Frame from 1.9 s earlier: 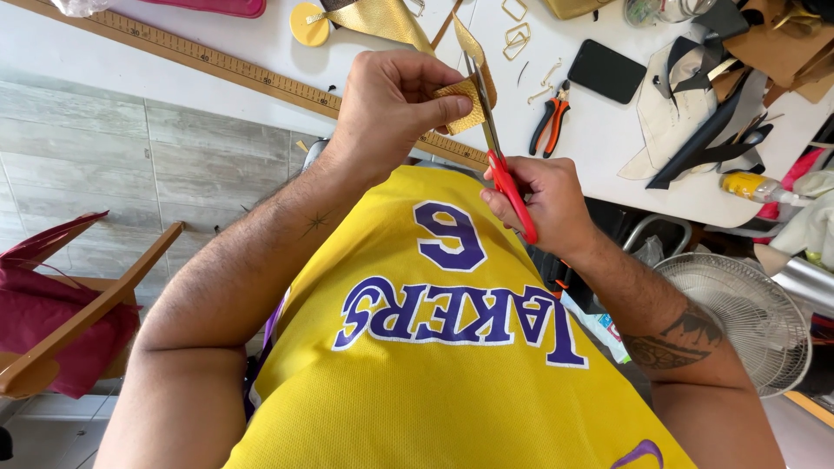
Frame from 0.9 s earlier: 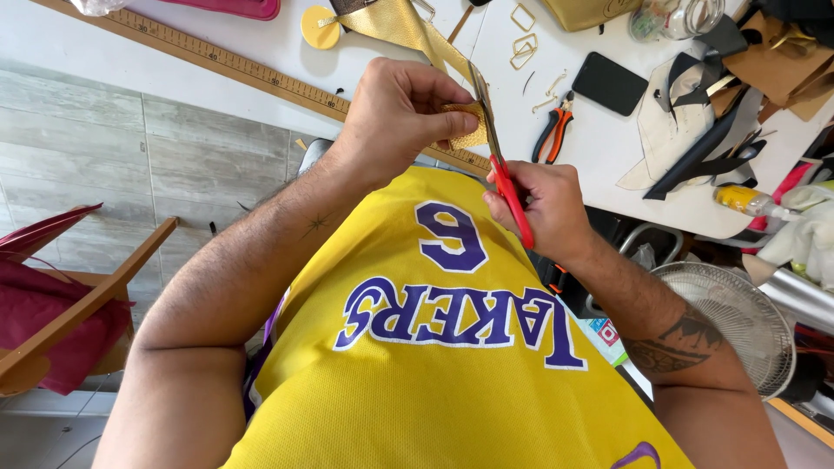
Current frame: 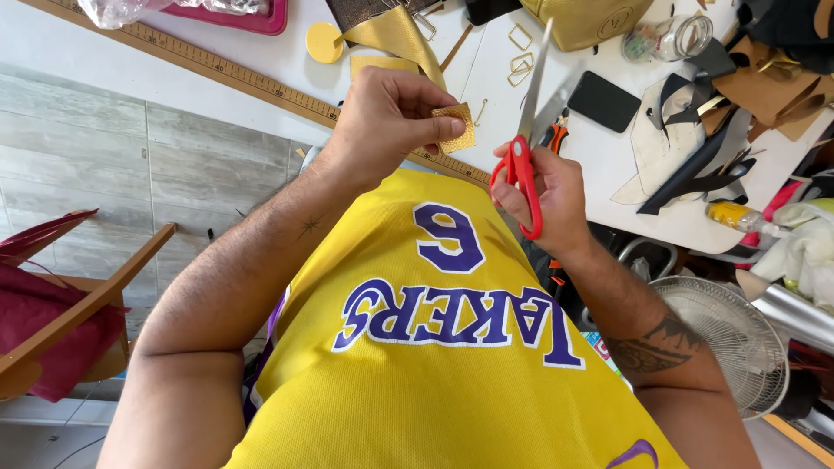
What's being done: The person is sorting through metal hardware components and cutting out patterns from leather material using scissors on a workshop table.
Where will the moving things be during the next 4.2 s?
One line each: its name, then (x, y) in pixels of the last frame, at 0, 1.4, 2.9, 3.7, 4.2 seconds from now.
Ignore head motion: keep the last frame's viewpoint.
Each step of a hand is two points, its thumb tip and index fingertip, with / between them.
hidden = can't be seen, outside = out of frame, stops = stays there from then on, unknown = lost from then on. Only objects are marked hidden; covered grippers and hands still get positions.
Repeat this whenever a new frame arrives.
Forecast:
red-handled scissors: (523, 146) (626, 197) (551, 158) (618, 158) (594, 169)
small gold leather rectangle: (455, 128) (563, 203) (499, 196) (520, 161) (525, 147)
gold leather strip with brown back: (383, 65) (396, 74) hidden (468, 137) (523, 78)
triangular gold leather scrap: (395, 38) (407, 46) (406, 53) stops
left hand: (468, 128)/(460, 113) (391, 84)/(392, 73) (489, 206)/(492, 214) (472, 193)/(481, 175) (528, 142)/(553, 137)
right hand: (491, 185)/(495, 155) (574, 212)/(599, 190) (522, 184)/(543, 149) (559, 167)/(584, 141) (526, 181)/(561, 147)

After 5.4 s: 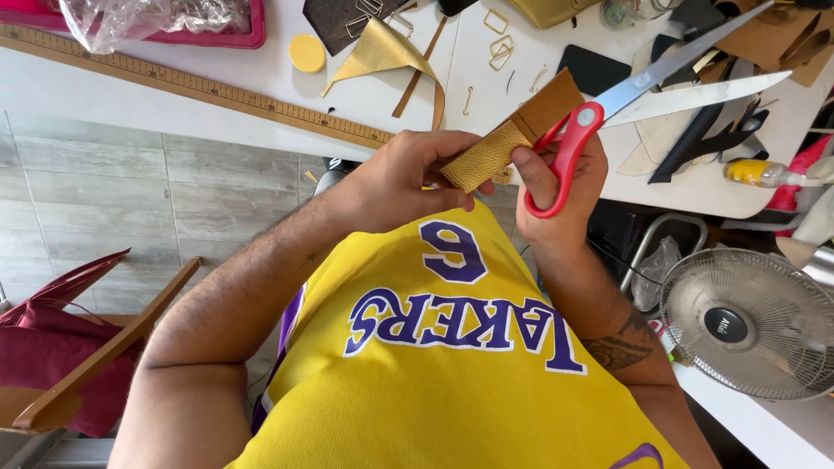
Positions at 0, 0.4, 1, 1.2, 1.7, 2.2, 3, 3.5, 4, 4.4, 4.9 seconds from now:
red-handled scissors: (589, 116) (592, 120) (606, 118) (592, 108) (540, 117) (483, 153) (492, 164) (533, 160) (559, 148) (547, 157) (525, 147)
small gold leather rectangle: (486, 156) (490, 153) (494, 147) (488, 142) (428, 153) (360, 161) (396, 139) (511, 121) (538, 116) (522, 120) (501, 126)
gold leather strip with brown back: (545, 108) (550, 107) (555, 101) (545, 95) (480, 101) (407, 120) (440, 104) (550, 88) (575, 82) (561, 86) (540, 93)
left hand: (474, 201)/(494, 159) (468, 190)/(492, 162) (468, 179)/(488, 167) (465, 175)/(481, 162) (420, 162)/(434, 174) (368, 148)/(366, 180) (395, 129)/(388, 163) (506, 106)/(495, 139) (534, 101)/(526, 134) (520, 100)/(510, 134) (501, 109)/(490, 143)
right hand: (514, 146)/(547, 117) (514, 141)/(557, 114) (527, 137)/(568, 103) (519, 129)/(556, 104) (461, 143)/(501, 109) (415, 188)/(447, 153) (453, 205)/(460, 163) (525, 202)/(524, 172) (553, 186)/(549, 160) (547, 188)/(544, 170) (519, 181)/(519, 158)

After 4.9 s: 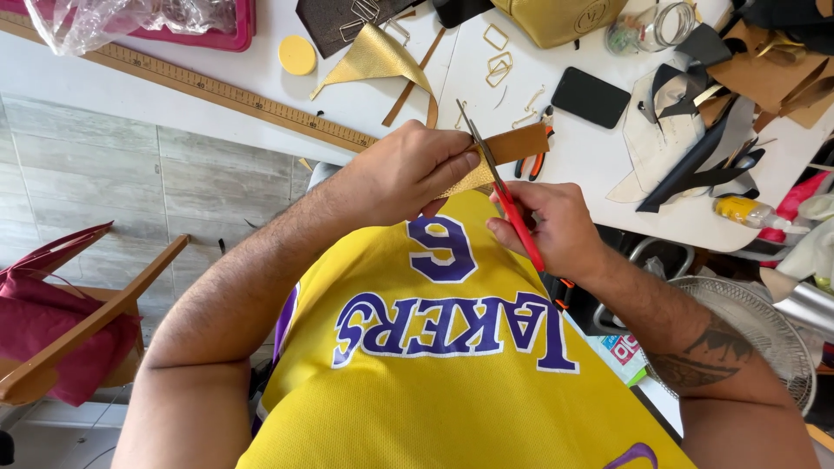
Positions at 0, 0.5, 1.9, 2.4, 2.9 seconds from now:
red-handled scissors: (500, 186) (490, 179) (584, 145) (572, 138) (582, 129)
small gold leather rectangle: (470, 173) (461, 174) (474, 123) (464, 121) (477, 134)
gold leather strip with brown back: (512, 145) (489, 130) hidden hidden hidden
left hand: (472, 156)/(458, 188) (463, 156)/(447, 190) (444, 124)/(455, 117) (440, 113)/(447, 114) (454, 126)/(461, 128)
right hand: (490, 221)/(494, 195) (479, 215)/(486, 189) (500, 165)/(540, 117) (490, 170)/(530, 118) (496, 164)/(536, 115)

